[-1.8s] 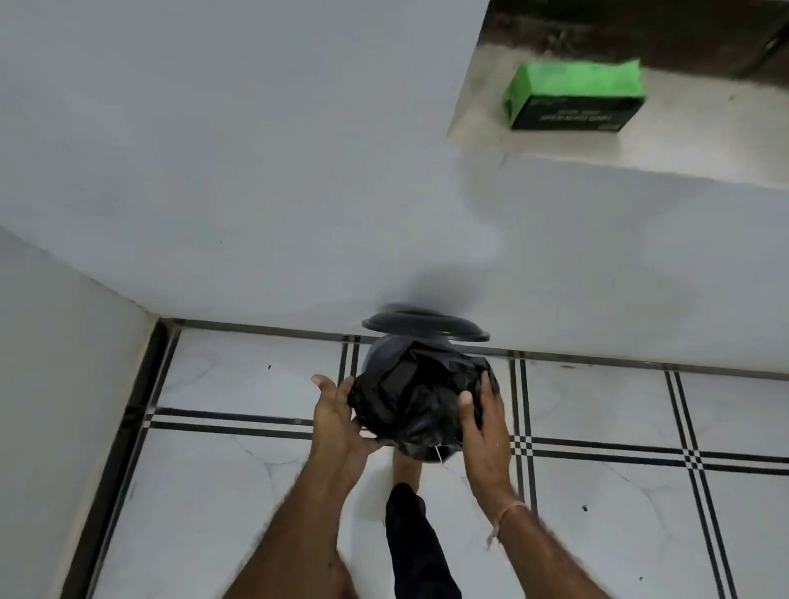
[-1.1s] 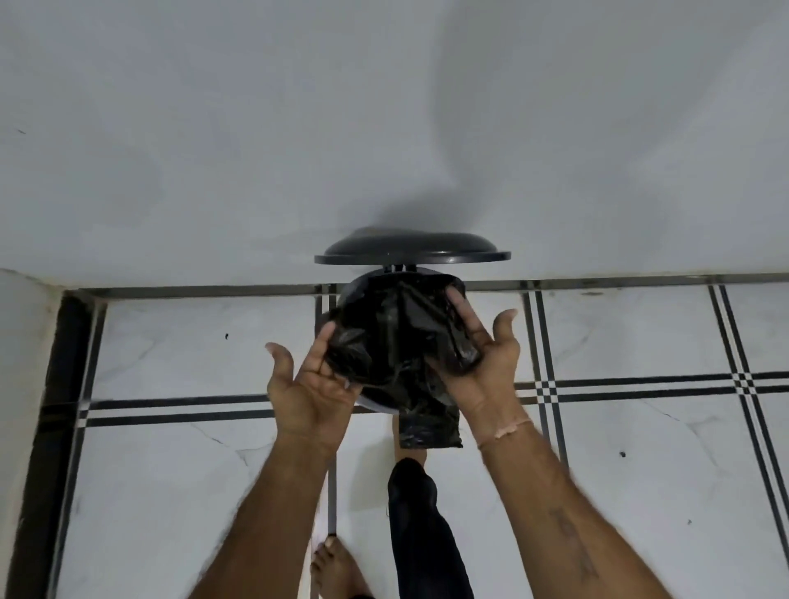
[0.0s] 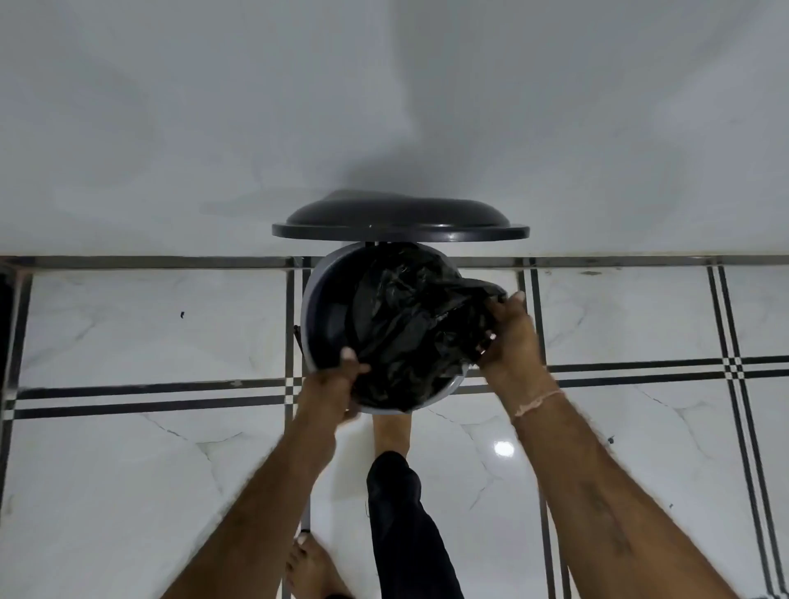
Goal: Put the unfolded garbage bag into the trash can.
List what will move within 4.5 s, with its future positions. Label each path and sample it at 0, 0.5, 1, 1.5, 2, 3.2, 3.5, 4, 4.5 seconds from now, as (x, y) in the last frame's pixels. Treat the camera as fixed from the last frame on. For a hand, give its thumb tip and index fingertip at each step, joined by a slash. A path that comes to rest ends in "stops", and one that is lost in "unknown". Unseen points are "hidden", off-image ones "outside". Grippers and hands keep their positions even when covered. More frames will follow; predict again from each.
black garbage bag: (417, 327) (386, 331) (394, 346) (397, 346) (389, 312) (387, 303) (389, 308) (388, 310) (387, 314)
left hand: (349, 348)/(361, 361) (302, 328)/(319, 338) (304, 322)/(291, 310) (330, 290)/(332, 319) (323, 250)/(321, 271) (301, 322)/(300, 321) (309, 355)/(307, 359) (297, 352)/(305, 364) (314, 375)/(309, 380)
right hand: (508, 285)/(464, 291) (464, 295)/(445, 313) (465, 291)/(447, 303) (445, 285)/(442, 284) (446, 261)/(444, 258) (471, 318)/(472, 311) (473, 336)/(473, 338) (480, 344)/(474, 360) (465, 346)/(457, 353)

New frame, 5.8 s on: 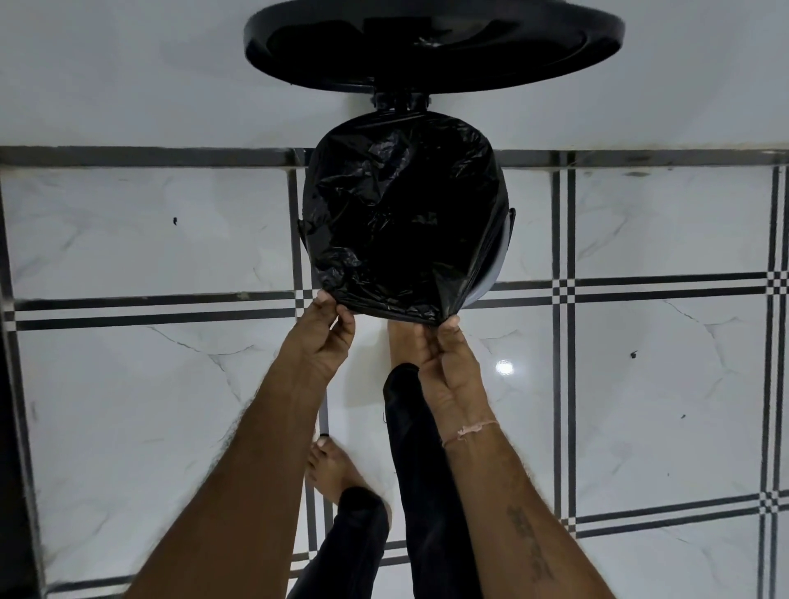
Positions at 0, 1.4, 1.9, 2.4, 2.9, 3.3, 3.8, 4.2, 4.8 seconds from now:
left hand: (335, 289)/(338, 288) (328, 264)/(330, 273) (321, 270)/(326, 276) (311, 247)/(321, 258) (300, 175)/(316, 206) (320, 135)/(329, 159) (340, 121)/(348, 134) (329, 116)/(333, 138) (320, 155)/(320, 128)
right hand: (439, 313)/(425, 310) (501, 273)/(492, 279) (503, 239)/(479, 245) (507, 232)/(482, 241) (499, 162)/(492, 181) (488, 133)/(481, 153) (453, 116)/(451, 134) (468, 99)/(462, 127) (376, 187)/(382, 179)

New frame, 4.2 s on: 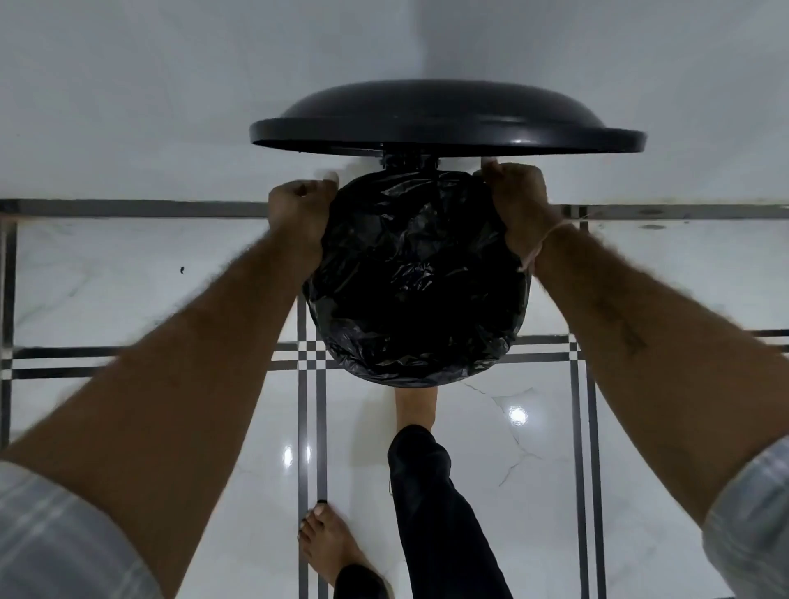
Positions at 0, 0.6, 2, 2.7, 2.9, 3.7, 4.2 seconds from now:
left hand: (337, 177)/(339, 198) (326, 216)/(327, 188) (319, 219)/(327, 200) (317, 218)/(323, 199) (317, 219)/(323, 200) (320, 217)/(329, 201) (347, 187)/(353, 175)
right hand: (478, 160)/(471, 187) (383, 243)/(389, 234) (374, 210)/(381, 218) (375, 338)/(372, 323) (372, 308)/(372, 290) (404, 319)/(423, 318) (477, 200)/(481, 187)

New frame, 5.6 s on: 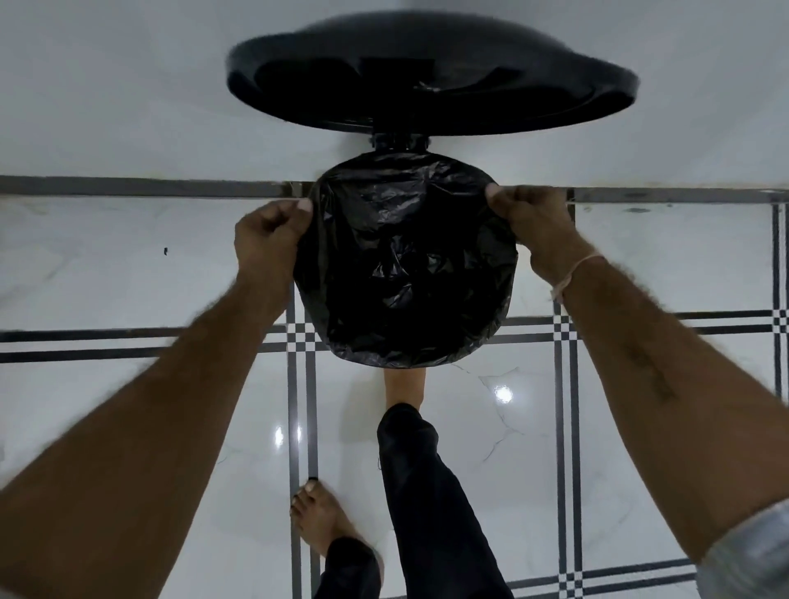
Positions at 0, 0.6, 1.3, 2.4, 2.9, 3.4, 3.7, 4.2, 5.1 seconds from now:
left hand: (310, 207)/(314, 223) (301, 237)/(307, 247) (285, 249)/(293, 275) (308, 298)/(327, 305) (317, 326)/(348, 321) (309, 316)/(338, 309) (309, 316)/(337, 312) (311, 315)/(340, 311) (334, 334)/(352, 325)
right hand: (483, 190)/(484, 211) (501, 213)/(483, 229) (511, 238)/(508, 244) (478, 333)/(451, 330) (458, 337)/(433, 330) (430, 244)/(428, 243) (378, 166)/(349, 189) (382, 240)/(364, 252) (463, 338)/(450, 332)

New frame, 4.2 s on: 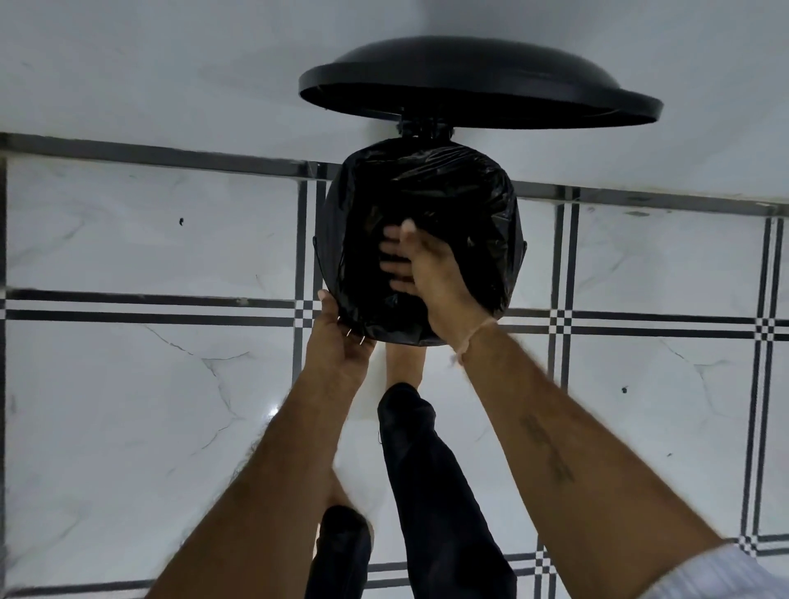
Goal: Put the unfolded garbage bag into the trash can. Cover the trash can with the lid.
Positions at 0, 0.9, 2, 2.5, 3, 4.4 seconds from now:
dark round trash can lid: (480, 85) (480, 85) (480, 85) (480, 85) (493, 84) (420, 292)
left hand: (329, 289)/(356, 288) (349, 308)/(366, 301) (346, 269)/(363, 266) (314, 260)/(339, 275) (386, 15)/(347, 63) (394, 357)/(326, 313)
right hand: (403, 221)/(383, 233) (470, 320)/(458, 313) (501, 272)/(475, 263) (530, 284)/(501, 287) (617, 40)/(590, 77) (447, 346)/(499, 305)

